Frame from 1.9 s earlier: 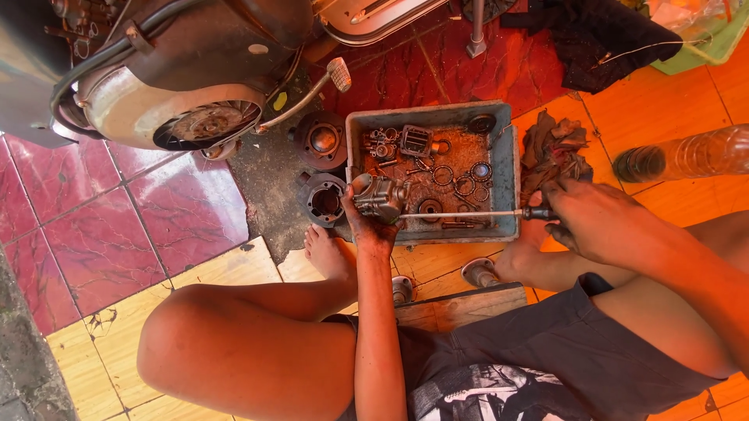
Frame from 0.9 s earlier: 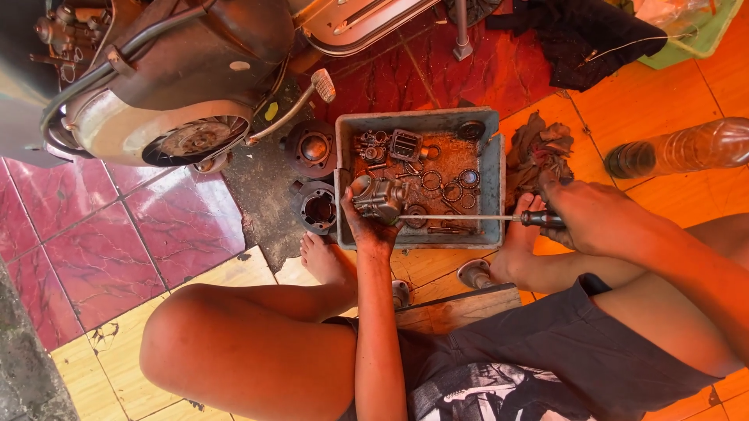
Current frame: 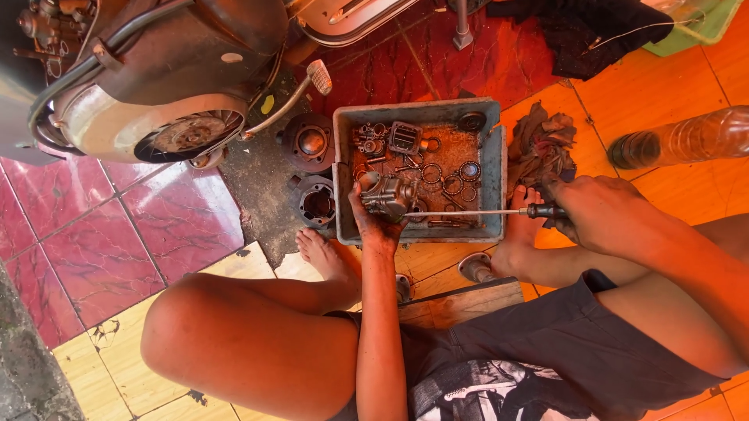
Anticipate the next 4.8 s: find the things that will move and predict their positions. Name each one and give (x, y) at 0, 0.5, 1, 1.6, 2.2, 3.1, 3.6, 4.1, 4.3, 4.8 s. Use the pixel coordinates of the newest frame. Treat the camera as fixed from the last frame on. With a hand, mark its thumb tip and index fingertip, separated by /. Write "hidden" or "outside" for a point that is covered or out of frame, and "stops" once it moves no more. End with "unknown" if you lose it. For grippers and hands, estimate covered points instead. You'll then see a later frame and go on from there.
long screwdriver with black handle: (503, 212) (505, 216) (515, 213) (516, 213) (507, 218) (520, 160) (532, 153) hidden hidden hidden
metal carburetor body: (385, 194) (392, 199) (405, 199) (397, 203) (386, 194) (361, 194) (379, 190) (369, 187) stops
left hand: (357, 185)/(385, 180) (363, 189)/(389, 182) (377, 188)/(401, 183) (368, 192)/(395, 186) (355, 184)/(387, 179) (332, 185)/(360, 171) (348, 175)/(378, 169) (333, 173)/(361, 169) (336, 178)/(361, 173) (339, 177)/(359, 176)
right hand: (564, 222)/(564, 203) (569, 224)/(571, 216) (584, 222)/(590, 208) (596, 216)/(596, 216) (573, 235)/(582, 229) (562, 187)/(560, 178) (530, 175)/(537, 171) (397, 200)/(406, 193) (385, 205)/(390, 207) (395, 205)/(397, 208)

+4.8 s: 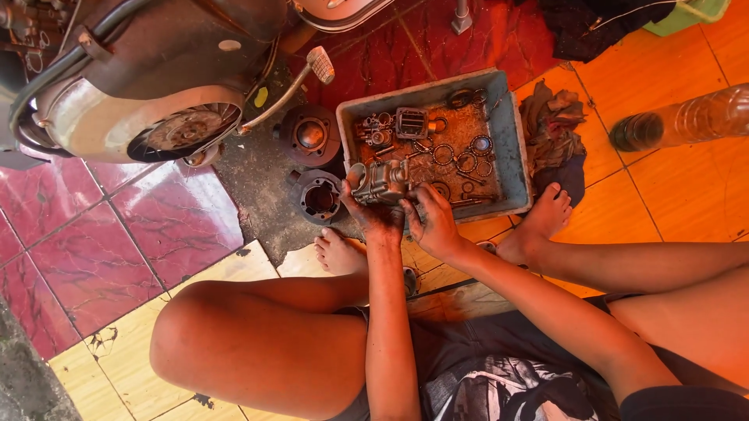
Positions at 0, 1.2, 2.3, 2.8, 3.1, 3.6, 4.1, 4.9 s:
left hand: (344, 172)/(365, 171) (339, 168)/(373, 159) (342, 168)/(381, 156) (346, 171)/(376, 158) (346, 161)/(383, 153) (346, 167)/(378, 154) (344, 172)/(367, 157) (372, 179)/(382, 162)
right hand: (405, 200)/(407, 203) (403, 201)/(407, 201) (401, 201)/(409, 192) (403, 199)/(412, 194) (410, 195)/(413, 195) (414, 195)/(416, 195) (412, 192)/(415, 191) (422, 170)/(421, 172)

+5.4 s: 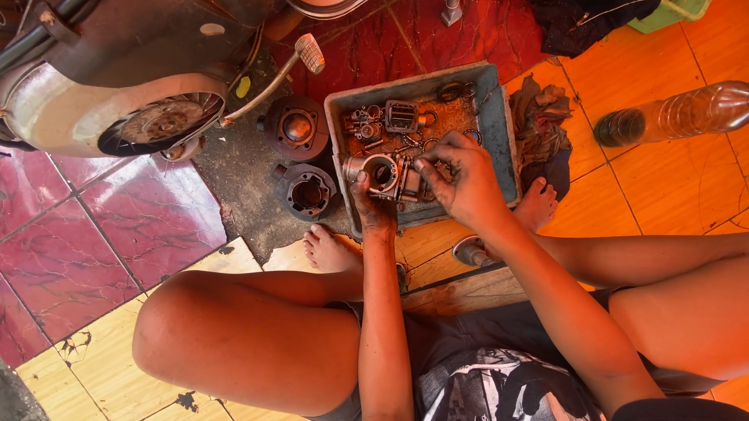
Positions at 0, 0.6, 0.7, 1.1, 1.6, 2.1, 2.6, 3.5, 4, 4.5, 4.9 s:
metal carburetor body: (380, 177) (381, 179) (381, 179) (380, 177) (359, 176) (358, 185) (368, 182) (359, 177) stops
left hand: (363, 176)/(373, 158) (362, 177)/(374, 160) (362, 176)/(373, 160) (360, 174)/(374, 158) (321, 173)/(350, 157) (325, 178)/(348, 164) (333, 175)/(357, 165) (325, 183)/(358, 159) (325, 181)/(357, 157) stops
right hand: (419, 164)/(418, 164) (421, 167)/(421, 166) (421, 166)/(420, 170) (427, 177)/(428, 173) (453, 172)/(454, 168) (456, 147)/(456, 145) (465, 140)/(465, 135) (392, 193)/(397, 191) stops

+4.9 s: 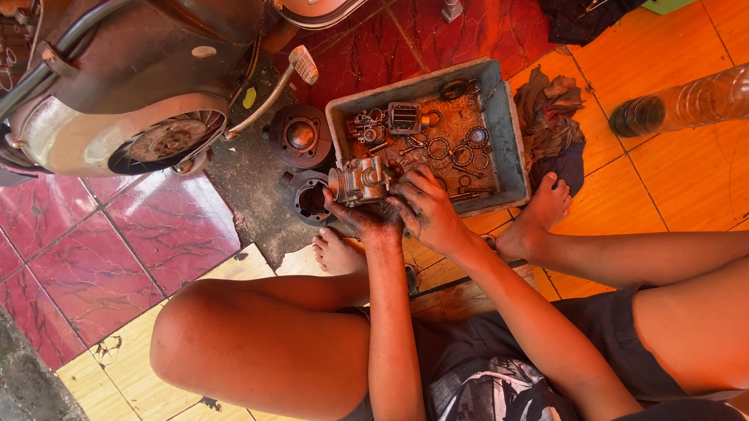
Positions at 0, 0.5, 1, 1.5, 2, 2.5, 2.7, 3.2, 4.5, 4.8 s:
right hand: (389, 197)/(391, 195) (392, 200)/(396, 198) (394, 206)/(398, 196) (396, 203)/(393, 199) (391, 198)/(392, 198) (389, 205)/(392, 200) (387, 201)/(394, 195) (388, 199)/(391, 196) (389, 204)/(390, 201) (379, 210)/(388, 194)

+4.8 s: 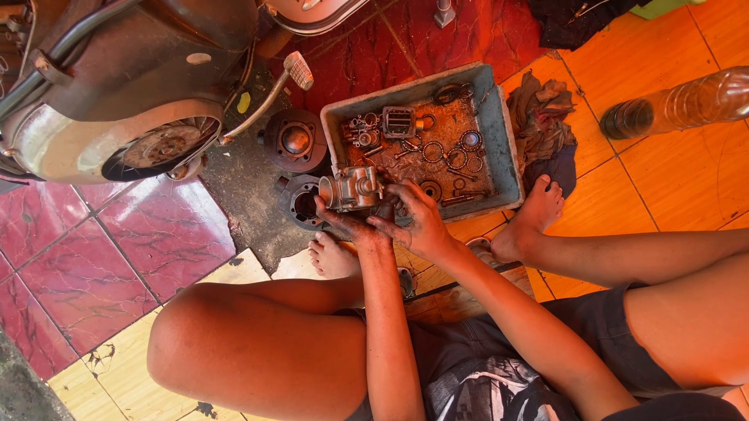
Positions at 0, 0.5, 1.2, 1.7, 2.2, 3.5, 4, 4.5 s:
metal carburetor body: (350, 189) (352, 189) (353, 190) (354, 190) (351, 193) (365, 189) (399, 166) (437, 144)
square metal carburetor float bowl: hidden hidden hidden hidden hidden (426, 193) (677, 136) outside
left hand: (322, 194)/(352, 170) (323, 191)/(346, 170) (326, 193)/(347, 172) (325, 195)/(351, 173) (321, 196)/(348, 174) (329, 190)/(367, 163) (394, 149)/(394, 171) (420, 123)/(436, 142)
right hand: (376, 214)/(384, 198) (385, 208)/(384, 204) (390, 211)/(384, 203) (382, 213)/(389, 196) (434, 154)/(430, 155) (425, 222)/(419, 171) outside/(693, 96) outside

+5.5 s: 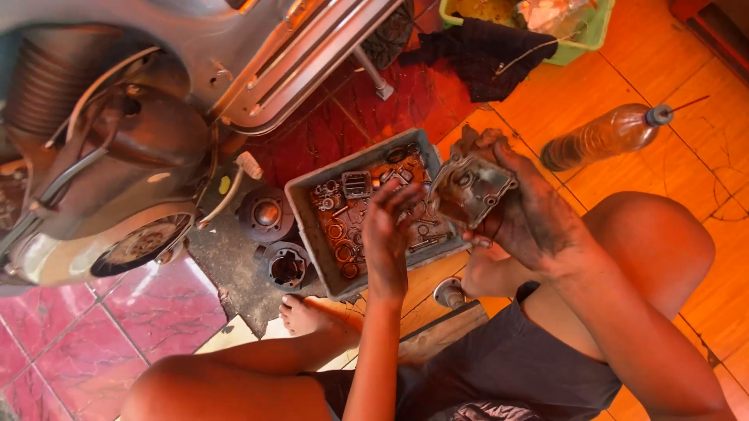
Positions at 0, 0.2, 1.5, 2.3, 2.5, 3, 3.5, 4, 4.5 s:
square metal carburetor float bowl: (472, 191) (413, 239) (345, 308) (325, 302) (340, 296) (341, 294) (329, 302) (341, 293) (345, 290)
left hand: (380, 213)/(397, 182) (373, 259)/(385, 194) (295, 354)/(319, 259) (304, 320)/(345, 272) (317, 303)/(353, 273) (321, 304)/(360, 266) (307, 312)/(346, 267) (323, 290)/(359, 268) (323, 288)/(354, 270)
right hand: (498, 148)/(470, 159) (458, 197)/(409, 211) (374, 276)/(353, 257) (361, 352)/(355, 286) (362, 353)/(359, 289) (365, 348)/(354, 285) (359, 357)/(343, 303) (358, 350)/(354, 298) (364, 353)/(348, 287)

